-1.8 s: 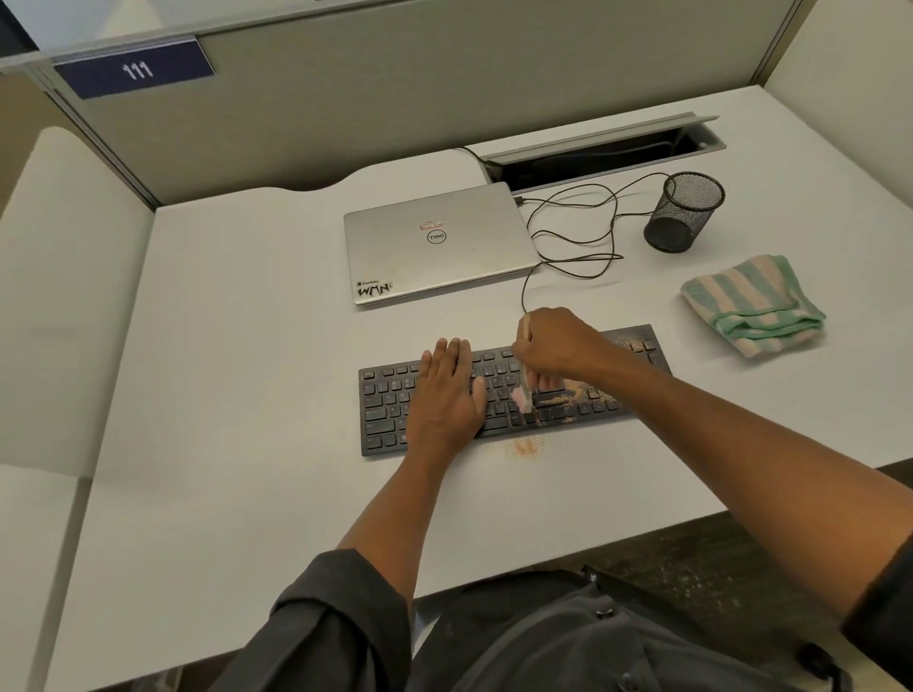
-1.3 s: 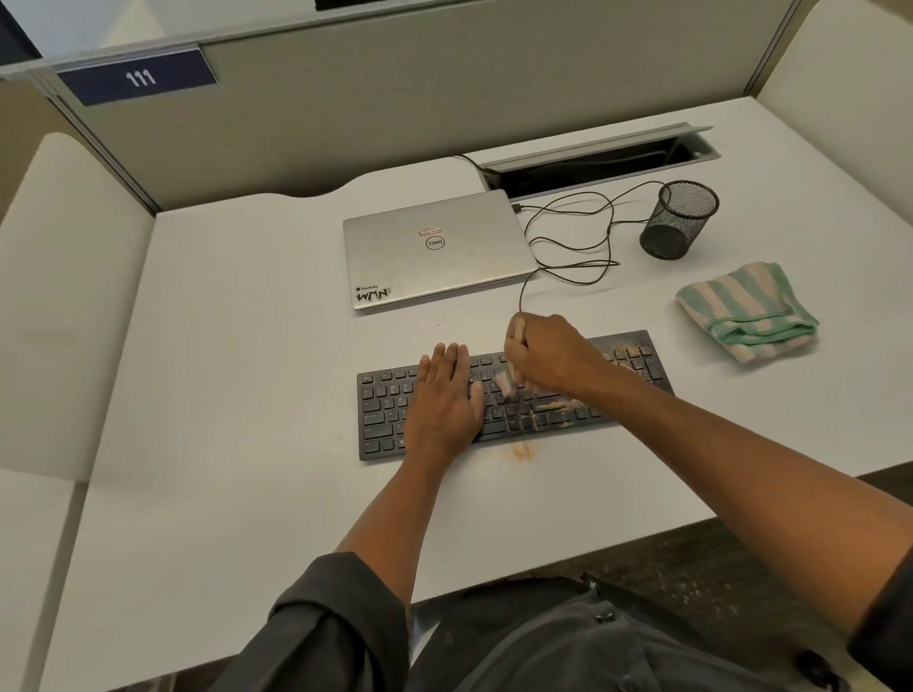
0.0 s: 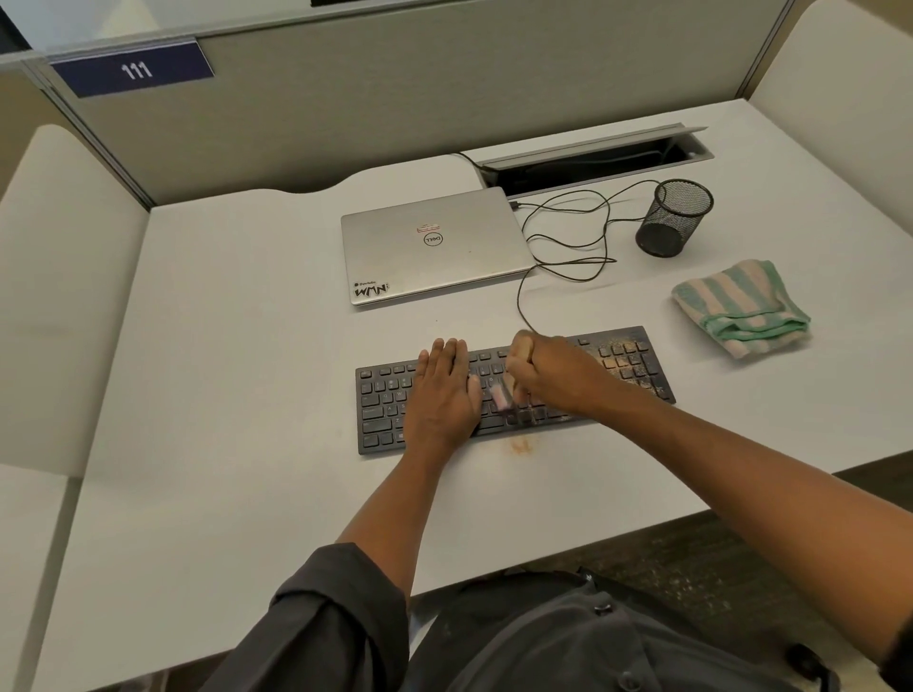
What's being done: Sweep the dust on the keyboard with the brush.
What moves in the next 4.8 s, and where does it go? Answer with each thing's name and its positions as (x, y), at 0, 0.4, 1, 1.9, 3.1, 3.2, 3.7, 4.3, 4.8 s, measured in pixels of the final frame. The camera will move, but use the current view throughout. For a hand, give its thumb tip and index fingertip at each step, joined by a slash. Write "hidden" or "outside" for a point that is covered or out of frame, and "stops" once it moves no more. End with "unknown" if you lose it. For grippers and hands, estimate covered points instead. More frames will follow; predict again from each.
small wooden-handled paintbrush: (511, 378) (509, 391) (518, 367) (519, 445) (560, 378) (551, 378) (550, 385) (534, 381) (523, 380)
right hand: (509, 359)/(514, 376) (509, 364)/(516, 385) (516, 359)/(520, 377) (531, 472)/(509, 447) (569, 361)/(561, 382) (559, 363)/(553, 387) (555, 365)/(550, 388) (543, 357)/(534, 378) (529, 366)/(521, 386)

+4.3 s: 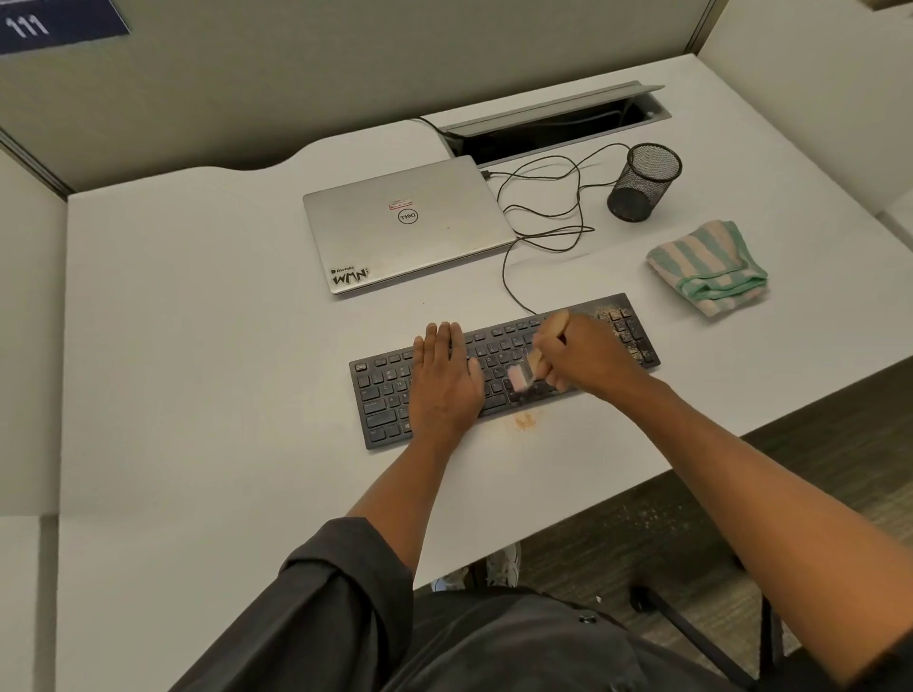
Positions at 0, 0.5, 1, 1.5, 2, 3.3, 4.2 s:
small wooden-handled paintbrush: (539, 360) (529, 360) (522, 387) (519, 392) (524, 381) (560, 340) (537, 336)
right hand: (546, 336)/(538, 357) (535, 347)/(528, 367) (532, 402)/(512, 387) (532, 404)/(516, 385) (532, 394)/(514, 372) (560, 337)/(549, 338) (535, 329)/(536, 342)

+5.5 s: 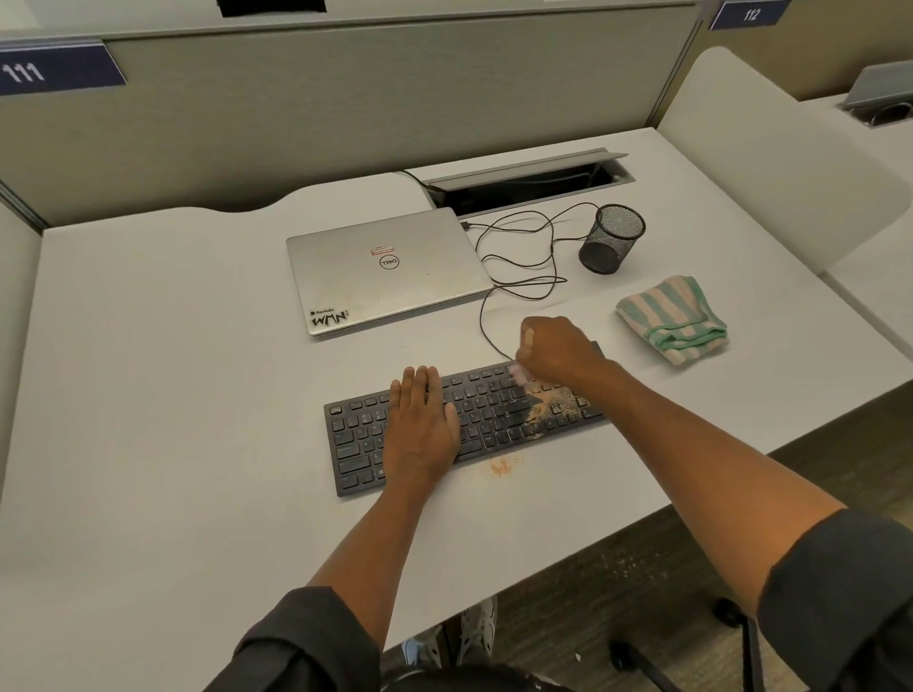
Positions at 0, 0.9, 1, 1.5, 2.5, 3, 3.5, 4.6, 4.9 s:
small wooden-handled paintbrush: (524, 358) (520, 401) (519, 389) (534, 381) (516, 409) (514, 406) (527, 378) (537, 429) (542, 413)
right hand: (529, 350)/(529, 354) (525, 374)/(524, 395) (529, 359)/(524, 375) (534, 360)/(541, 372) (513, 385)/(521, 407) (518, 374)/(520, 393) (529, 359)/(532, 369) (544, 395)/(541, 419) (546, 388)/(548, 402)

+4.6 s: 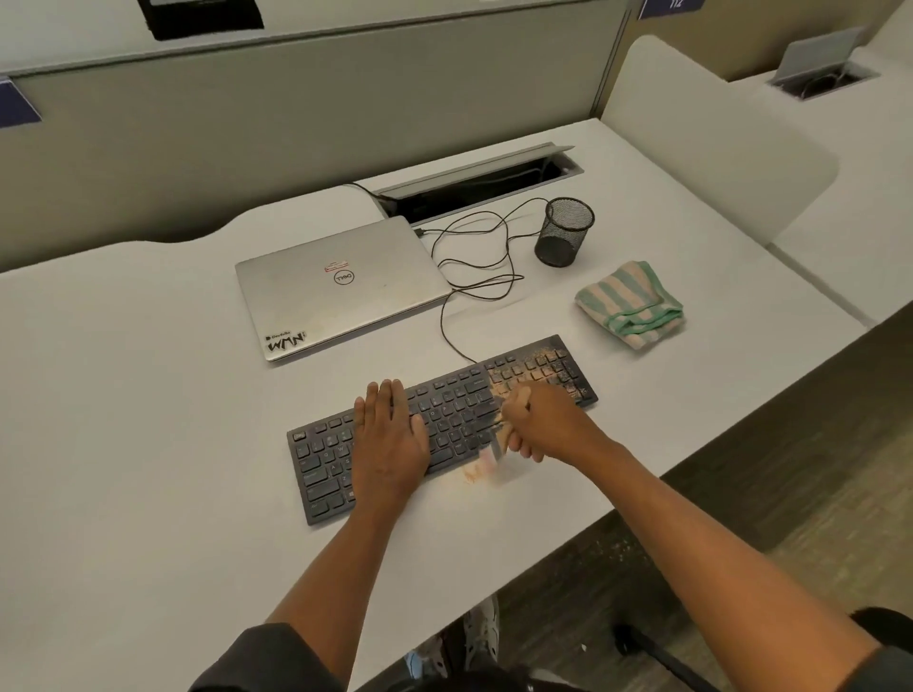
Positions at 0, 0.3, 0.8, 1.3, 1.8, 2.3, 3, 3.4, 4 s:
small wooden-handled paintbrush: (504, 431) (508, 413) (514, 417) (502, 448) (491, 458) (524, 446) (517, 415) (511, 401) (491, 407)
right hand: (507, 395)/(506, 420) (508, 388)/(512, 402) (506, 416)/(497, 416) (502, 477)/(491, 449) (499, 481)/(485, 459) (521, 441)/(508, 437) (524, 398)/(514, 416) (517, 384)/(509, 401) (499, 379)/(489, 399)

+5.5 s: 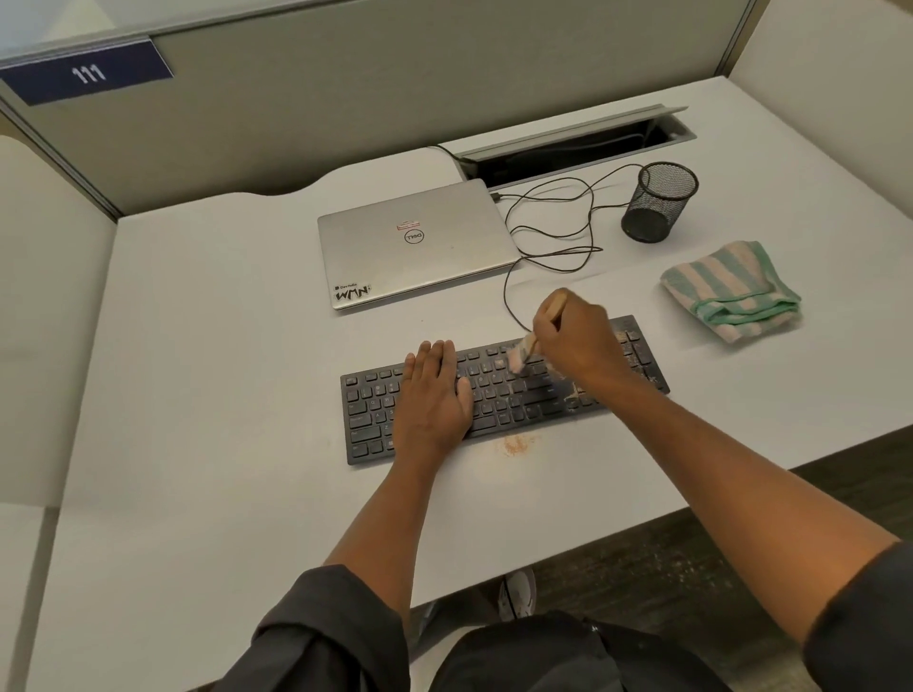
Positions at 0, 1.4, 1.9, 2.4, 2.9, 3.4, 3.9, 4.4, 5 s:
small wooden-handled paintbrush: (532, 337) (504, 375) (515, 401) (514, 388) (510, 369) (489, 356) (507, 358) (517, 372) (536, 385)
left hand: (462, 379)/(444, 343) (460, 378)/(444, 342) (461, 377)/(443, 341) (461, 378)/(443, 342) (461, 378)/(443, 342) (444, 383)/(428, 345) (419, 389)/(411, 351) (424, 388)/(411, 351) (452, 368)/(436, 333)
right hand: (540, 314)/(538, 323) (500, 360)/(506, 369) (517, 368)/(521, 393) (524, 366)/(523, 394) (515, 354)/(514, 364) (494, 347)/(491, 351) (504, 340)/(503, 349) (524, 352)/(522, 361) (545, 366)/(543, 380)

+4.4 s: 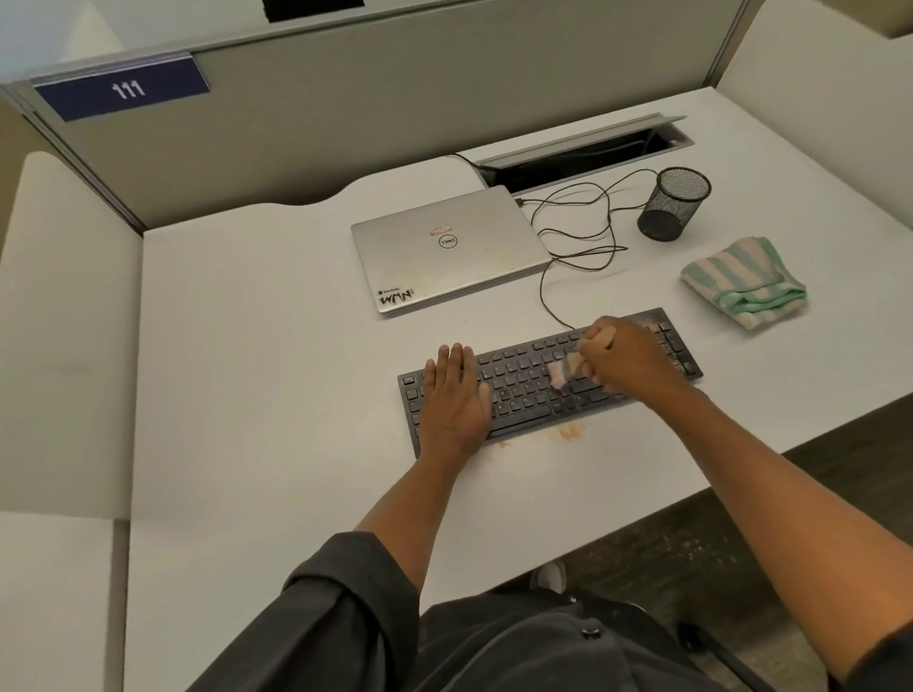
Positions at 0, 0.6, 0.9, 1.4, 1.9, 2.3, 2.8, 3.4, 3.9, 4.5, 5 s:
small wooden-handled paintbrush: (578, 361) (596, 372) (632, 340) (594, 338) (589, 333) (594, 338) (603, 339) (575, 336) (578, 360) (582, 362) (611, 299)
left hand: (481, 382)/(464, 348) (506, 362)/(485, 331) (526, 355)/(501, 326) (529, 353)/(505, 327) (533, 353)/(505, 327) (533, 353)/(505, 328) (531, 355)/(505, 328) (533, 355)/(506, 329) (532, 355)/(505, 330) (531, 355)/(505, 328) (546, 353)/(525, 324)
right hand: (584, 343)/(582, 351) (603, 354)/(602, 367) (632, 325)/(628, 336) (600, 324)/(594, 335) (603, 311)/(597, 325) (602, 314)/(608, 333) (603, 311)/(602, 331) (582, 317)/(578, 335) (581, 335)/(589, 356) (592, 344)/(590, 360) (610, 294)/(613, 299)

